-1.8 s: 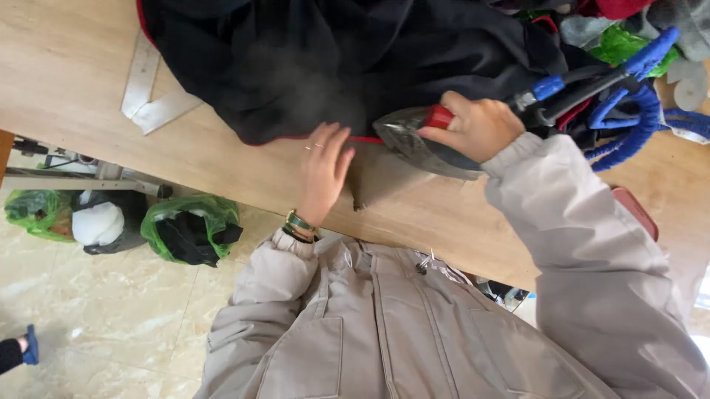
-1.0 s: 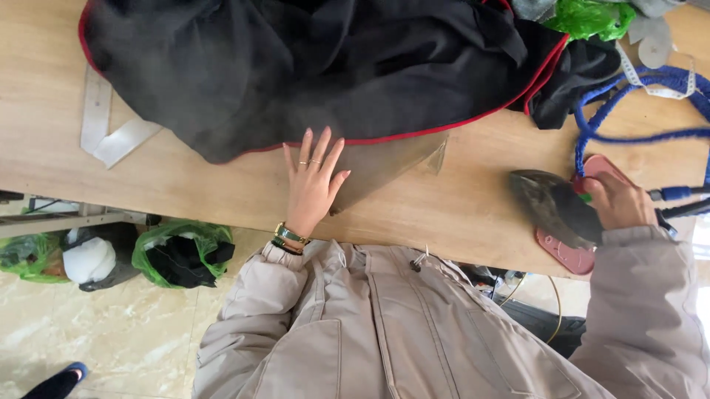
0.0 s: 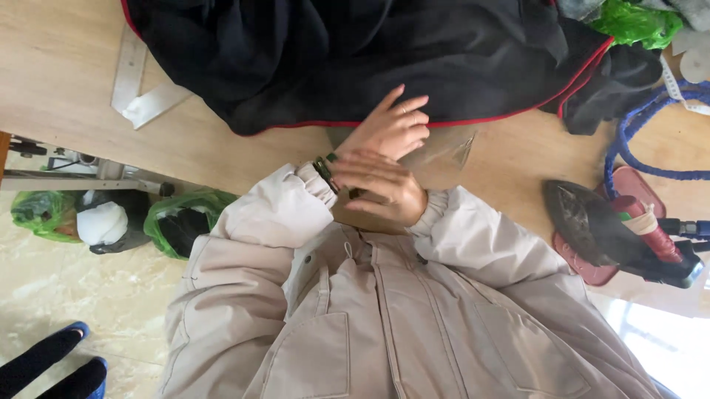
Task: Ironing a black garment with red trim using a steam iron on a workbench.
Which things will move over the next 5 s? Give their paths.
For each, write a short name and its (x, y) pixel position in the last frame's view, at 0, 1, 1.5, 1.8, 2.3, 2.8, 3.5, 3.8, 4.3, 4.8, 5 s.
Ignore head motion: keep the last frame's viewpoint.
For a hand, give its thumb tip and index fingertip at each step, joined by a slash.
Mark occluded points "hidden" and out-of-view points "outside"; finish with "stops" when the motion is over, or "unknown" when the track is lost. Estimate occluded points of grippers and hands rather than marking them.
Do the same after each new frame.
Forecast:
steam iron with red handle: (619, 231) (619, 231) (619, 231) (620, 221) (563, 182) (377, 101) (404, 100) (367, 94) (448, 111) (400, 109) (397, 101)
black garment with red trim: (355, 61) (361, 51) (358, 48) (356, 48) (352, 52) (340, 41) (339, 40) (339, 43) (345, 44) stops
left hand: (424, 145)/(425, 134) (382, 142)/(380, 111) (333, 133)/(333, 103) (307, 131)/(305, 123) (309, 112)/(307, 115) (298, 107)/(297, 116) (291, 102)/(295, 106) (288, 105)/(292, 106) stops
right hand: (343, 204)/(337, 177) (583, 68)/(586, 75) (561, 152)/(583, 141) (609, 214)/(632, 201) (559, 170)/(582, 152) (353, 105)/(381, 80) (380, 116)/(406, 89) (338, 105)/(362, 76) (428, 119)/(456, 92) (370, 119)/(396, 92) (364, 110)/(392, 88)

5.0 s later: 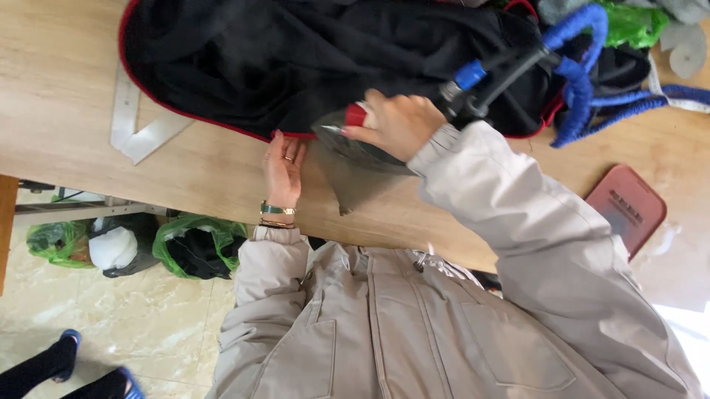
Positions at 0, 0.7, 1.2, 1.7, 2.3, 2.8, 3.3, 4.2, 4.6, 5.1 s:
steam iron with red handle: (375, 133) (474, 148) (589, 221) (635, 238) (635, 238) (635, 238) (635, 238) (635, 238) (602, 224) (419, 140)
black garment with red trim: (333, 64) (336, 73) (340, 69) (340, 68) (349, 73) (371, 70) (373, 68) (369, 71) (369, 75) (356, 69)
left hand: (279, 133)/(283, 131) (279, 132)/(283, 130) (281, 133)/(288, 125) (256, 130)/(272, 125) (267, 137)/(274, 133) (293, 137)/(290, 145) (308, 139)/(304, 147) (286, 141)/(284, 155) (267, 141)/(271, 144) (260, 139)/(265, 150)
right hand: (349, 136)/(375, 112) (464, 136)/(489, 115) (609, 201)/(607, 194) (571, 178)/(570, 179) (553, 91)/(545, 99) (518, 126)/(500, 135) (487, 106)/(484, 109) (547, 156)/(553, 143) (601, 219)/(621, 212) (409, 136)/(436, 105)

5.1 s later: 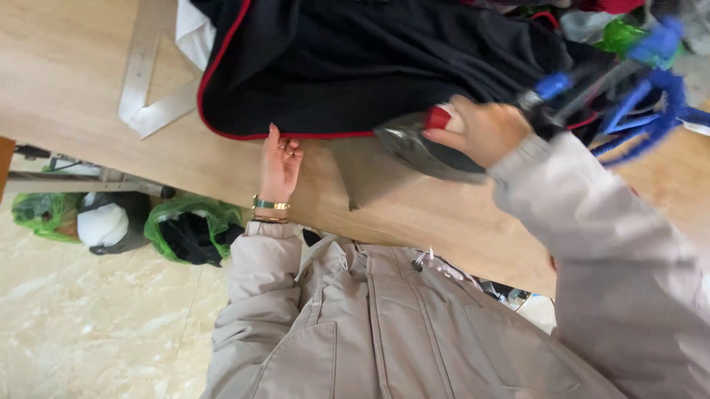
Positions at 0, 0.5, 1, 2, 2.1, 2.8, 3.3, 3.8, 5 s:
steam iron with red handle: (444, 142) (402, 119) (378, 122) (364, 123) (355, 120) (450, 142) (561, 217) (604, 243) (631, 253)
right hand: (427, 138)/(457, 110) (389, 130)/(412, 100) (363, 135)/(389, 104) (341, 133)/(369, 104) (328, 130)/(356, 102) (433, 144)/(464, 119) (571, 205)/(574, 201) (625, 227)/(623, 232) (609, 217)/(616, 210)

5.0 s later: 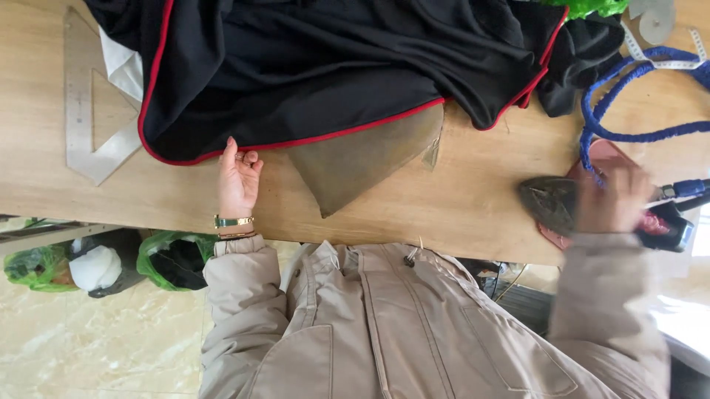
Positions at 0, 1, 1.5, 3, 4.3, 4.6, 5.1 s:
black garment with red trim: (333, 69) (366, 65) (360, 64) (384, 72) (383, 48) (365, 70) (372, 70)
brown pressing pad: (361, 161) (361, 161) (374, 161) (412, 164) stops
left hand: (232, 140)/(232, 143) (261, 130)/(264, 140) (278, 140)/(285, 135) (325, 153)/(324, 152) (290, 72)/(304, 69) (294, 129)/(312, 124) (303, 141)/(306, 143)
right hand: (585, 171)/(590, 163) (535, 103)/(539, 105) (476, 118)/(469, 124) (501, 124)/(499, 127) (565, 53)/(572, 60) (500, 109)/(506, 109) (502, 151)/(532, 124)

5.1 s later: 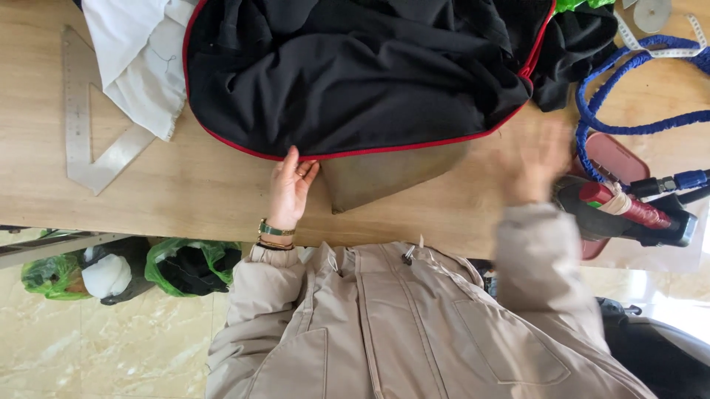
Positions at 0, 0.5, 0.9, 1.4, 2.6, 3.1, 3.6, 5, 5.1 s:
steam iron with red handle: (616, 211) (589, 203) (467, 170) (365, 152) (443, 144) (349, 147) (370, 148) (591, 215) (593, 214)
left hand: (295, 148)/(298, 150) (272, 145)/(279, 144) (278, 146)/(279, 154) (262, 144)/(272, 152) (261, 142)/(274, 142) (256, 141)/(269, 143) (255, 141)/(270, 143) (263, 142)/(270, 144) (264, 143)/(269, 145)
right hand: (495, 151)/(525, 123) (577, 209)/(601, 179) (468, 172)/(495, 142) (369, 152)/(391, 122) (444, 143)/(472, 118) (343, 154)/(369, 129) (365, 156)/(392, 126) (598, 200)/(603, 197) (595, 195)/(602, 194)

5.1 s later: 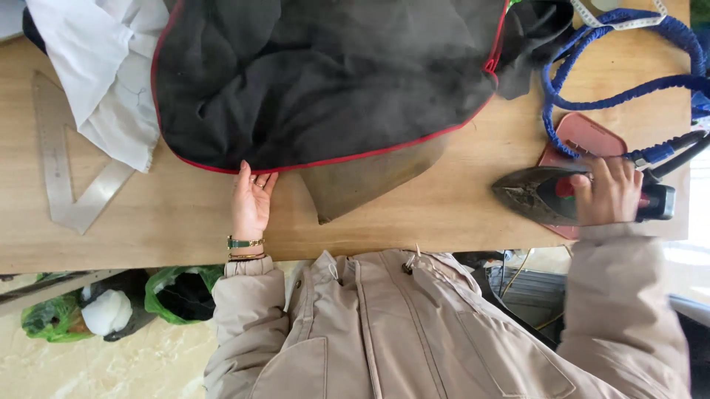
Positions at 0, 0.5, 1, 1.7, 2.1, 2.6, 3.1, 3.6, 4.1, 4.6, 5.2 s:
steam iron with red handle: (571, 195) (585, 200) stops
black garment with red trim: (327, 83) (336, 83) (336, 80) (376, 127) (372, 118) (357, 91) (346, 73) (345, 82) stops
left hand: (244, 162)/(250, 164) (264, 169)/(276, 156) (240, 165)/(252, 153) (236, 165)/(247, 144) (227, 156)/(251, 146) unknown
right hand: (574, 177)/(582, 174) (375, 191)/(346, 192) (459, 124)/(434, 130) (634, 156)/(613, 140) (629, 134)/(602, 117) unknown

